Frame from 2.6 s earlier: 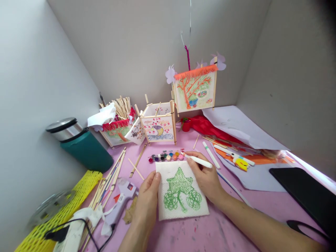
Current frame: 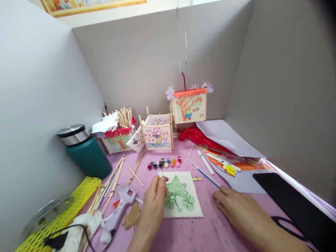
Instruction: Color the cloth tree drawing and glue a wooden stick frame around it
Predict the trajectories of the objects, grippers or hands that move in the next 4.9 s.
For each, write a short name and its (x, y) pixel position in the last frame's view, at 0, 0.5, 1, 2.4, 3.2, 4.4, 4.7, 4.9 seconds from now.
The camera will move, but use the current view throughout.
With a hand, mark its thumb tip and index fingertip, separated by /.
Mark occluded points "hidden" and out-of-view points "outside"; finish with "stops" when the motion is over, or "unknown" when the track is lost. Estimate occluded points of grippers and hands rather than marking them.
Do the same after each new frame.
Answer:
white marker: (161, 176) (176, 182) (177, 180) (180, 186) (195, 167) (191, 146) (189, 140) (193, 143)
white marker cap: (200, 183) (187, 171) (186, 175) (186, 191) (205, 166) hidden hidden hidden
left hand: (163, 177)/(167, 185) (178, 187)/(182, 181) (177, 190)/(181, 183) (180, 198)/(184, 199) (176, 188)/(173, 172) (151, 181)/(154, 178) (156, 185)/(158, 186) (156, 185)/(159, 185)
right hand: (222, 202)/(221, 208) (188, 168)/(186, 168) (188, 169)/(185, 172) (184, 186)/(187, 191) (200, 165)/(200, 168) (193, 156)/(193, 156) (190, 153)/(188, 154) (179, 147)/(179, 147)

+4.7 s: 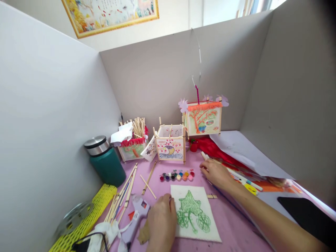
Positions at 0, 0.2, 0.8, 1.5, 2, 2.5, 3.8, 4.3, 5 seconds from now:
short thin wooden stick: (148, 187) (148, 187) (148, 187) (148, 187) (163, 200) (183, 219) (186, 210) (164, 198) (139, 184)
left hand: (170, 200)/(172, 200) (170, 199)/(172, 199) (169, 200)/(172, 199) (156, 195)/(159, 193) (153, 195)/(153, 196) outside (199, 220)/(200, 221) (131, 178)/(126, 180) (170, 193)/(169, 193)
right hand: (204, 167)/(202, 167) (193, 160)/(192, 159) (187, 153)/(191, 155) (205, 189)/(208, 195) (217, 203)/(214, 206) (183, 230)/(192, 247) (206, 226)/(205, 236) (218, 221)/(219, 230) (217, 214)/(218, 222)

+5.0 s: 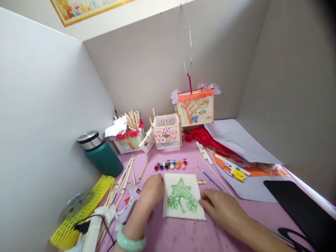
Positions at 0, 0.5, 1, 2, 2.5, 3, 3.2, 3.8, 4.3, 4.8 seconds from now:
white cloth with green tree drawing: (182, 196) (196, 219) stops
paint pot strip with crimson, purple and pink pots: (170, 168) (170, 168) (170, 168) (177, 163) (176, 163) (174, 169) (174, 169) (174, 167) (173, 170) (173, 171)
left hand: (162, 181)/(162, 181) (164, 196)/(167, 197) (167, 168)/(170, 157) (167, 162)/(167, 159) (163, 165)/(163, 159) (161, 171)/(165, 166) (162, 171)/(166, 167) (167, 170)/(167, 162) (170, 171)/(173, 167) (170, 171)/(174, 169)
right hand: (203, 197)/(204, 204) (216, 200)/(224, 211) (201, 183)/(200, 185) (200, 181)/(198, 184) (192, 163)/(193, 165) (181, 167)/(177, 162) (177, 171)/(174, 165) (174, 169)/(174, 167) (173, 171)/(175, 171) (172, 170)/(175, 172)

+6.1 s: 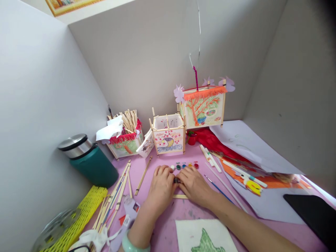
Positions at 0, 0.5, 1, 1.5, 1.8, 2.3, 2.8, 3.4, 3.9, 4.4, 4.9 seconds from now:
left hand: (176, 183)/(177, 179) (176, 184)/(177, 184) (177, 184)/(178, 186) (177, 182)/(178, 182) (174, 181)/(175, 172) (172, 183)/(173, 172) (172, 182)/(172, 176) (172, 182)/(177, 178) (173, 183)/(176, 180) (173, 183)/(176, 181) (173, 182)/(175, 175)

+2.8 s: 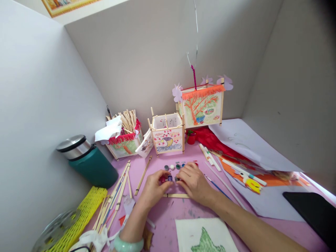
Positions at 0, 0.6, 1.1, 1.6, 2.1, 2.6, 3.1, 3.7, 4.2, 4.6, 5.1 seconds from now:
paint pot strip with crimson, purple and pink pots: (175, 179) (176, 179) (176, 181) (176, 181) (176, 179) (178, 180) (178, 181) (178, 180) (181, 177) (180, 177) (180, 179)
left hand: (172, 182)/(171, 176) (172, 182)/(176, 177) (173, 183)/(176, 180) (173, 183)/(176, 181) (173, 181)/(175, 175) (171, 182)/(174, 178) (173, 183)/(175, 179) (175, 183)/(177, 180) (175, 178)/(174, 174) stops
right hand: (178, 180)/(177, 180) (175, 182)/(174, 177) (176, 183)/(177, 181) (177, 182)/(177, 182) (177, 180)/(177, 180) (174, 183)/(173, 176) (175, 182)/(175, 180) (177, 181)/(177, 183) (178, 179)/(174, 174) (179, 180)/(174, 175) (176, 181)/(173, 177)

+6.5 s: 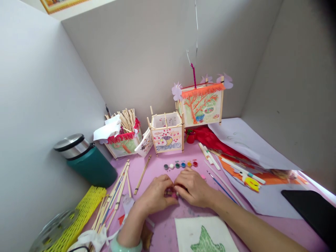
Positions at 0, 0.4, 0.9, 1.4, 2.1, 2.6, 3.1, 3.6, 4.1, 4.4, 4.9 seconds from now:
paint pot strip with crimson, purple and pink pots: (175, 193) (179, 179) (180, 178) (178, 179) (178, 182) (176, 186) (178, 185) (182, 182) (182, 182) (182, 182) hidden
paint pot strip with white, green, blue and red pots: (181, 165) (181, 165) (181, 165) (181, 165) (181, 165) (181, 165) (181, 165) (181, 165) (180, 167) (174, 168) (172, 176)
left hand: (177, 201)/(174, 194) (171, 185)/(175, 175) (173, 181)/(174, 176) (171, 182)/(175, 178) (171, 181)/(175, 181) (187, 191)/(177, 183) (186, 187)/(176, 187) (170, 173)/(170, 171) (167, 173)/(168, 170) (166, 171)/(159, 158) (172, 179)/(173, 171)
right hand: (176, 187)/(178, 189) (176, 182)/(175, 178) (176, 182)/(174, 175) (175, 181)/(174, 179) (173, 185)/(176, 184) (173, 187)/(175, 189) (175, 186)/(178, 192) (175, 180)/(172, 173) (188, 166)/(185, 163) (183, 168)/(178, 164) (179, 177)/(173, 168)

